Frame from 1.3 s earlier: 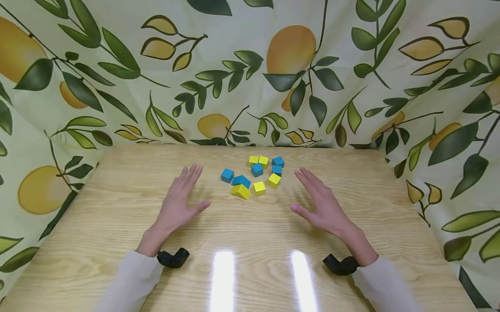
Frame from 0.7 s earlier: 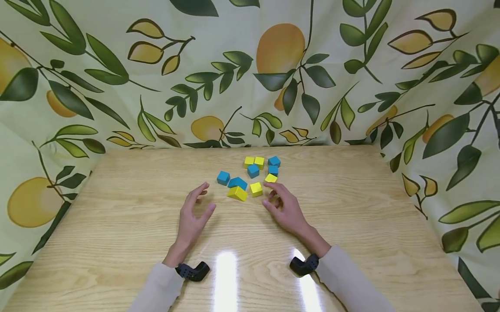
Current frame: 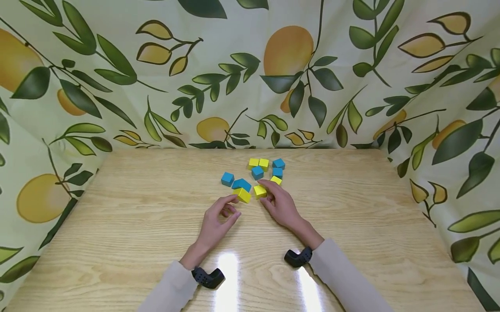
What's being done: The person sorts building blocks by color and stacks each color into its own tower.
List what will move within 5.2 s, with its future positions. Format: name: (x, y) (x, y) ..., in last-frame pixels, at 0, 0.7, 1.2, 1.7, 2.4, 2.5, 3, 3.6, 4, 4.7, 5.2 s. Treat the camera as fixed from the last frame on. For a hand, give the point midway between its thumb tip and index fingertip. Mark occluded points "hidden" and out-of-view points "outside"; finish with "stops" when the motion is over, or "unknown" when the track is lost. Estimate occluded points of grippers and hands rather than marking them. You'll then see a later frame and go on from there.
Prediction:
yellow cube: (260, 191) (258, 198) (248, 209) (240, 211) (221, 211) (218, 210) (213, 208) stops
left hand: (240, 207) (241, 208) (242, 211) (238, 212) (220, 212) (217, 211) (214, 209) stops
right hand: (262, 192) (261, 200) (252, 210) (245, 212) (226, 213) (223, 211) (218, 209) (255, 202) (280, 186) stops

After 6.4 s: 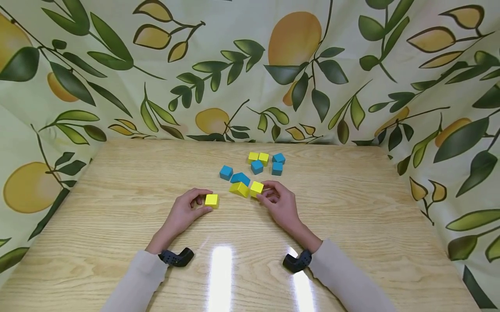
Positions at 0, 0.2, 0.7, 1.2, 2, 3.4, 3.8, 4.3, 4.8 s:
yellow cube: (256, 189) (251, 192) (234, 201) (226, 202) stops
right hand: (262, 191) (256, 195) (240, 204) (230, 204) (227, 203) (228, 204) (227, 203) (237, 194) (260, 173)

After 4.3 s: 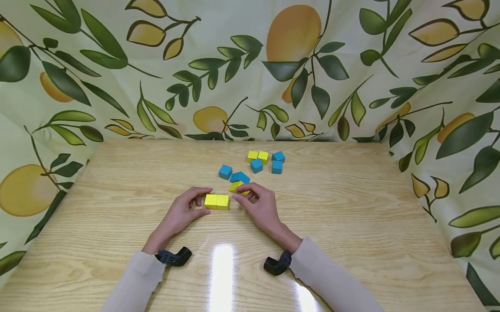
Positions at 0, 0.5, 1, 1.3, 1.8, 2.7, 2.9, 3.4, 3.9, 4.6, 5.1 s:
yellow cube: (263, 157) (263, 157) (263, 157) (262, 156) (263, 156) (262, 158) (263, 157) (259, 158) (248, 164) (225, 179) (213, 190)
right hand: (237, 194) (260, 172) (266, 157) (267, 156) (265, 156) (265, 157) (267, 156) (263, 157) (252, 164) (228, 180) (217, 191)

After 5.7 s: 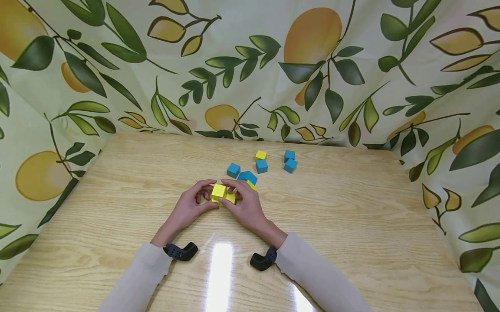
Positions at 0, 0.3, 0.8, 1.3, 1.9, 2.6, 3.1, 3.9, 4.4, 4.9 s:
right hand: (221, 192) (221, 192) (220, 191) (220, 192) (220, 192) (221, 193) (221, 193) (223, 190) (241, 177) (268, 162)

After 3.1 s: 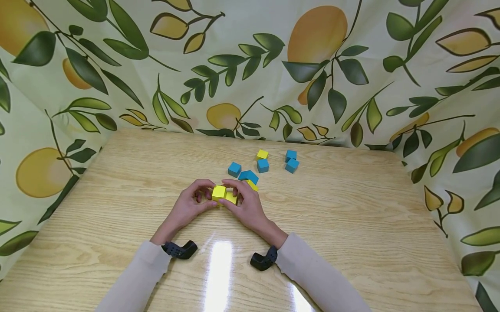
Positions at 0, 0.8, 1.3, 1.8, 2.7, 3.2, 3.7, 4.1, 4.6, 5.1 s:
blue cube: (263, 166) (263, 166) (263, 166) (263, 166) (263, 166) (254, 166) stops
right hand: (222, 193) (224, 190) (242, 177) (269, 162) (274, 156) (268, 155) (267, 155) (268, 157) stops

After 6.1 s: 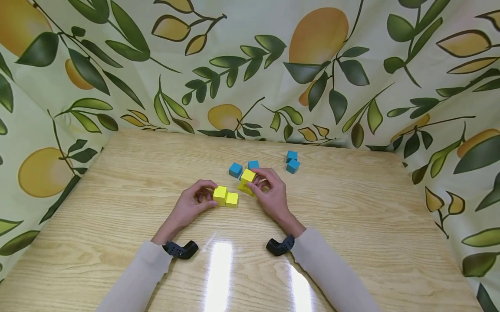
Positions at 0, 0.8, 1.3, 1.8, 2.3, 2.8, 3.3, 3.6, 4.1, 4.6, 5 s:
yellow cube: (220, 201) (220, 201) (220, 201) (220, 201) (217, 201) (213, 199) stops
yellow cube: (232, 200) (232, 200) (232, 200) (232, 200) (229, 202) (224, 200) stops
yellow cube: (220, 193) (220, 193) (220, 193) (220, 194) (217, 192) (212, 190) stops
yellow cube: (248, 177) (234, 195) (231, 196) (231, 195) (229, 194) (224, 191) stops
left hand: (217, 196) (217, 196) (217, 196) (217, 196) (215, 195) (210, 193) stops
right hand: (252, 178) (239, 196) (235, 198) (234, 198) (231, 196) (226, 193) (224, 193) (223, 193) (224, 192) (231, 188) (248, 185)

